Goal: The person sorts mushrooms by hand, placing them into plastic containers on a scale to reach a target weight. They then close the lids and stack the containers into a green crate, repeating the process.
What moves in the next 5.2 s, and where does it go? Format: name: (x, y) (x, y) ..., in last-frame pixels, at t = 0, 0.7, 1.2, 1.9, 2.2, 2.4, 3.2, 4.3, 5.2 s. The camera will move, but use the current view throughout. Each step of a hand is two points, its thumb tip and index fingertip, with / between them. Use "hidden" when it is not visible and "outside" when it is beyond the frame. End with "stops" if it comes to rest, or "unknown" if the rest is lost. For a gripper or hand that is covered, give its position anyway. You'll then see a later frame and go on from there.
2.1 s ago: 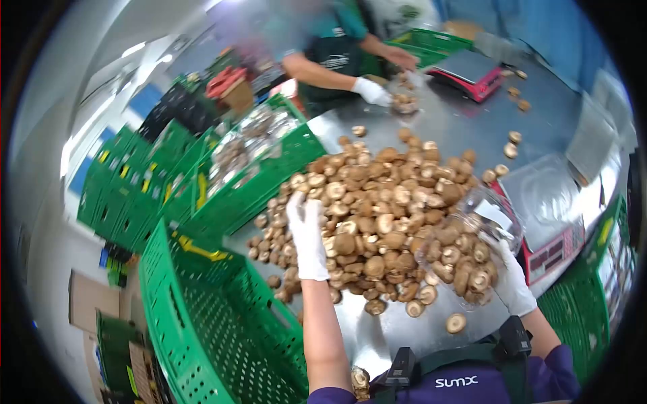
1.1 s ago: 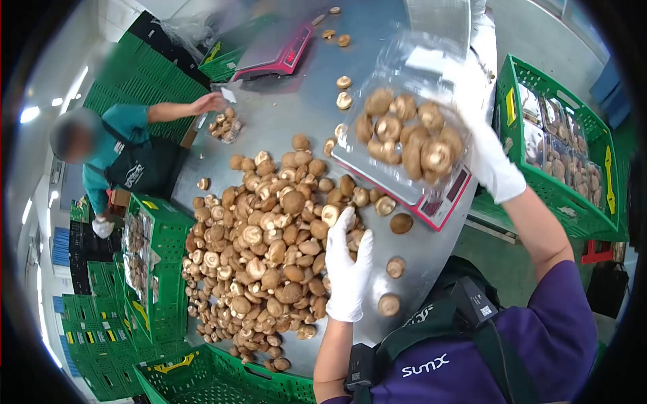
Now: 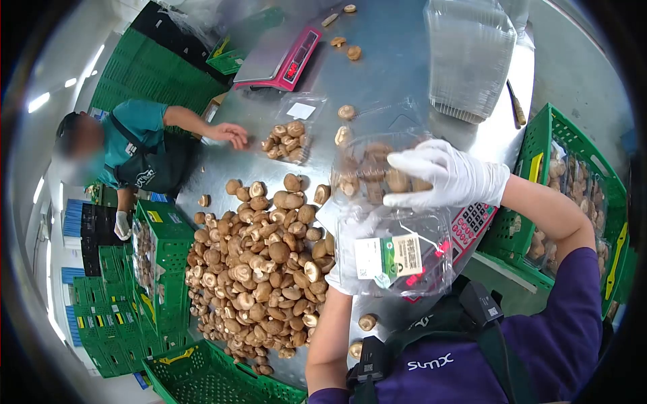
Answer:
clear clamshell container with label: (392, 212) (423, 75) (440, 78) (435, 74) (425, 82) (417, 87) (403, 96) (280, 330) (236, 337)
brown shiitake mushroom: hidden hidden hidden (369, 186) (375, 189) (375, 198) hidden hidden hidden
left hand: (383, 225)/(389, 209) (356, 236)/(348, 217) (394, 219)/(394, 194) (370, 197)/(364, 176) (372, 205)/(366, 181) (374, 210)/(367, 189) (417, 225)/(434, 202) (265, 357)/(255, 344) (266, 304)/(241, 293)
right hand: (417, 194)/(392, 199) (452, 79)/(431, 67) (461, 90)/(445, 79) (470, 81)/(451, 77) (467, 78)/(442, 81) (463, 77)/(435, 81) (461, 82)/(430, 86) (305, 323)/(301, 313) (364, 338)/(350, 327)

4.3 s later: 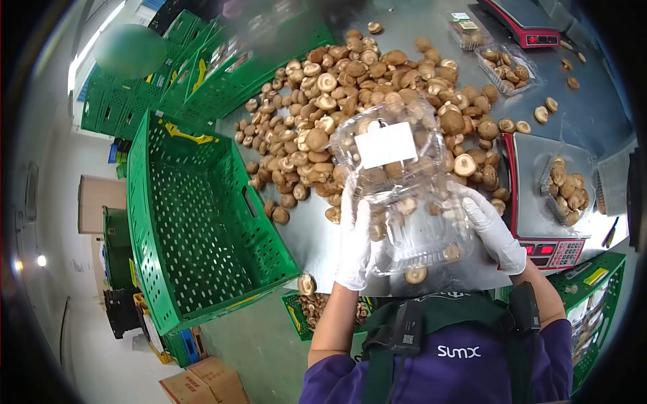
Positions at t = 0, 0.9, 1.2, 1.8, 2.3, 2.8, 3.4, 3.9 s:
clear clamshell container with label: (402, 187) (317, 157) (288, 143) (283, 141) stops
brown shiitake mushroom: hidden (454, 74) (454, 74) (458, 75) (486, 122) (484, 193) (477, 203) (473, 209)
left hand: (364, 200)/(352, 177) (418, 149)/(414, 114) (383, 153)/(381, 131) (459, 81)/(461, 70) (492, 139)/(493, 114) (429, 61)/(425, 57) (469, 78)/(471, 56) (474, 91)/(481, 78)
right hand: (462, 201)/(450, 189) (445, 265)/(446, 243) (446, 248)/(444, 231) (457, 236)/(455, 221) (503, 152)/(496, 134) (481, 187)/(481, 172) (475, 200)/(475, 187) (480, 199)/(470, 191)

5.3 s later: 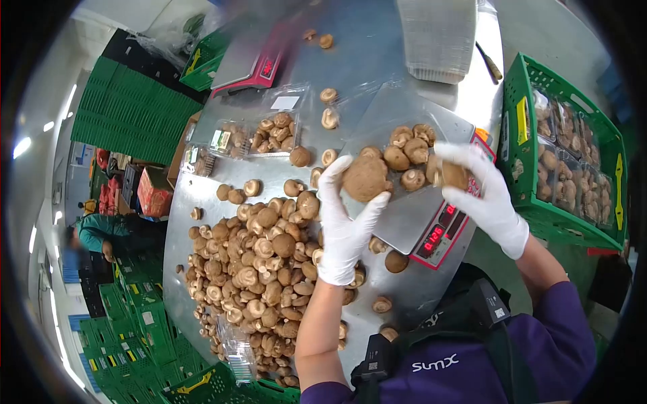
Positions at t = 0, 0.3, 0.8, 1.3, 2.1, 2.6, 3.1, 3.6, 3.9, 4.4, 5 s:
brown shiitake mushroom: (451, 175) (422, 149) (429, 150) stops
large brown shiitake mushroom: (365, 178) (401, 169) stops
brown shiitake mushroom: hidden hidden hidden hidden (296, 232) (303, 248) hidden hidden hidden hidden hidden
brown shiitake mushroom: hidden hidden hidden hidden hidden hidden hidden (291, 173) (292, 182) (315, 183) hidden
left hand: (386, 197)/(348, 159) (407, 192)/(393, 149) (269, 208)/(252, 195) (298, 200)/(289, 187) (299, 237)/(291, 224) (299, 240)/(294, 227) (295, 196)/(290, 183) (298, 185)/(294, 163) (281, 193)/(288, 168) (313, 191)/(312, 170) (292, 155)/(288, 140)
right hand: (445, 198)/(437, 153) (425, 162)/(413, 127) (502, 125)/(491, 108) (485, 143)/(472, 134) (470, 125)/(459, 116) (466, 120)/(455, 111) (464, 116)/(454, 108) (462, 116)/(451, 108) (460, 119)/(449, 111) (468, 129)/(455, 119) (467, 130)/(457, 122)

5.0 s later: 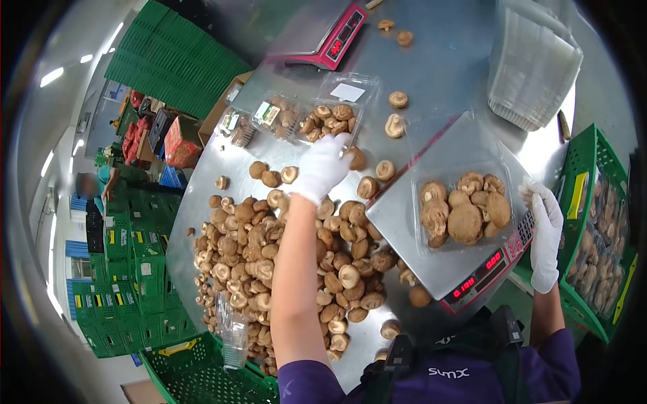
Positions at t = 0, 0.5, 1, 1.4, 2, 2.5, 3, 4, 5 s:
clear plastic clamshell container: (463, 207) (463, 207) (463, 207) (463, 207) (463, 207) (463, 207) (463, 207) (492, 211) (622, 246)
brown shiitake mushroom: (398, 99) (398, 99) (403, 104) (387, 102) (463, 201) (450, 188) (450, 188) hidden hidden
brown shiitake mushroom: hidden hidden hidden hidden hidden hidden hidden (460, 258) (504, 249)
left hand: (350, 159)/(349, 141) (398, 111)/(395, 99) (401, 114)/(401, 96) (375, 101)/(384, 100) (461, 192)/(456, 179) (391, 155)/(373, 137) (397, 157)/(390, 148) (468, 261)/(463, 243) (510, 253)/(510, 240)
right hand: (536, 197)/(529, 185) (532, 188)/(525, 175) (529, 192)/(523, 180) (536, 191)/(530, 178) (531, 213)/(525, 198) (545, 218)/(538, 202) (546, 216)/(538, 201) (549, 253)/(551, 240) unknown

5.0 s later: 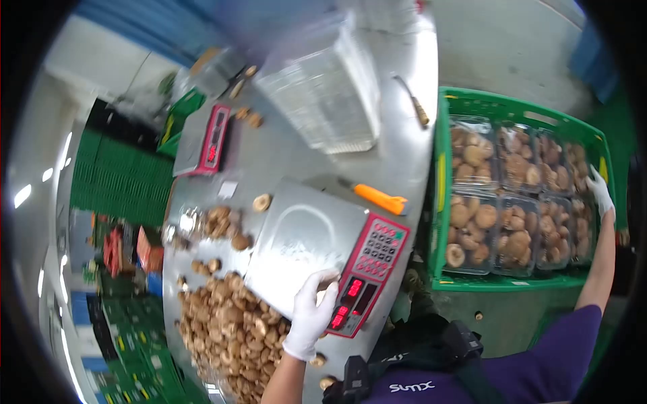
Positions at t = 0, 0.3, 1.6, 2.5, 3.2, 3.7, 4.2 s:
clear plastic clamshell container: (578, 167) (548, 148) hidden hidden hidden hidden hidden
clear clamshell container with label: (220, 212) (220, 212) (200, 241) (226, 348) (239, 358) (241, 349) (231, 346)
clear plastic clamshell container: hidden hidden (225, 154) (280, 274) stops
brown shiitake mushroom: hidden hidden hidden hidden (224, 384) (214, 370) hidden
left hand: (335, 285)/(334, 274) (326, 287)/(325, 275) (207, 260)/(207, 258) (246, 369)/(242, 367) (229, 389)/(217, 383) (223, 376)/(211, 369) (244, 369)/(231, 362)
right hand: (590, 172)/(592, 160) (570, 124)/(570, 119) (272, 184)/(266, 180) (232, 341)/(233, 337) (247, 356)/(245, 348) (249, 351)/(247, 344) (239, 354)/(237, 341)

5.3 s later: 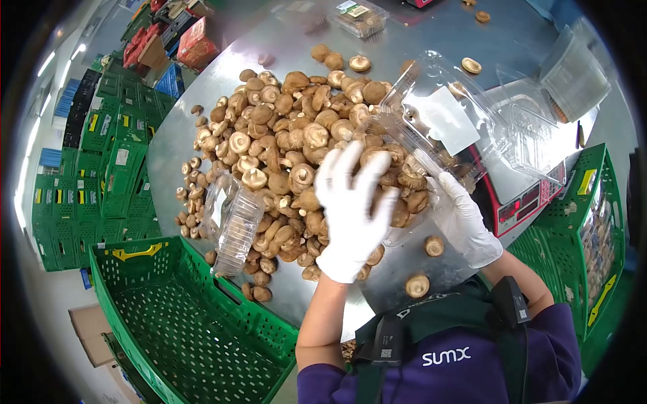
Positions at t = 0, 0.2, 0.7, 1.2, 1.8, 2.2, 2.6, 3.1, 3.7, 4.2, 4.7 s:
clear clamshell container with label: (414, 154) (410, 153) (404, 150) (420, 148) (435, 149) (553, 118) (585, 111) (554, 146) (579, 66) (500, 14) (461, 6)
clear plastic clamshell container: (526, 136) (526, 136) (526, 136) (526, 136) (526, 136) (526, 136) (526, 136) (531, 123) stops
left hand: (381, 189)/(375, 160) (395, 185)/(396, 167) (306, 183)/(293, 168) (376, 176)/(362, 149) (321, 175)/(305, 156) (366, 179)/(346, 158) (532, 196)/(541, 162) (529, 164)/(533, 147) (518, 157)/(528, 147) (514, 119)/(517, 86) (525, 137)/(536, 130)
right hand: (443, 173)/(418, 159) (442, 171)/(417, 160) (449, 163)/(420, 151) (457, 170)/(429, 154) (481, 167)/(451, 150) (585, 146)/(563, 119) (604, 131)/(588, 115) (566, 153)/(568, 129) (595, 84)/(581, 69) (529, 17)/(508, 19) outside/(444, 5)

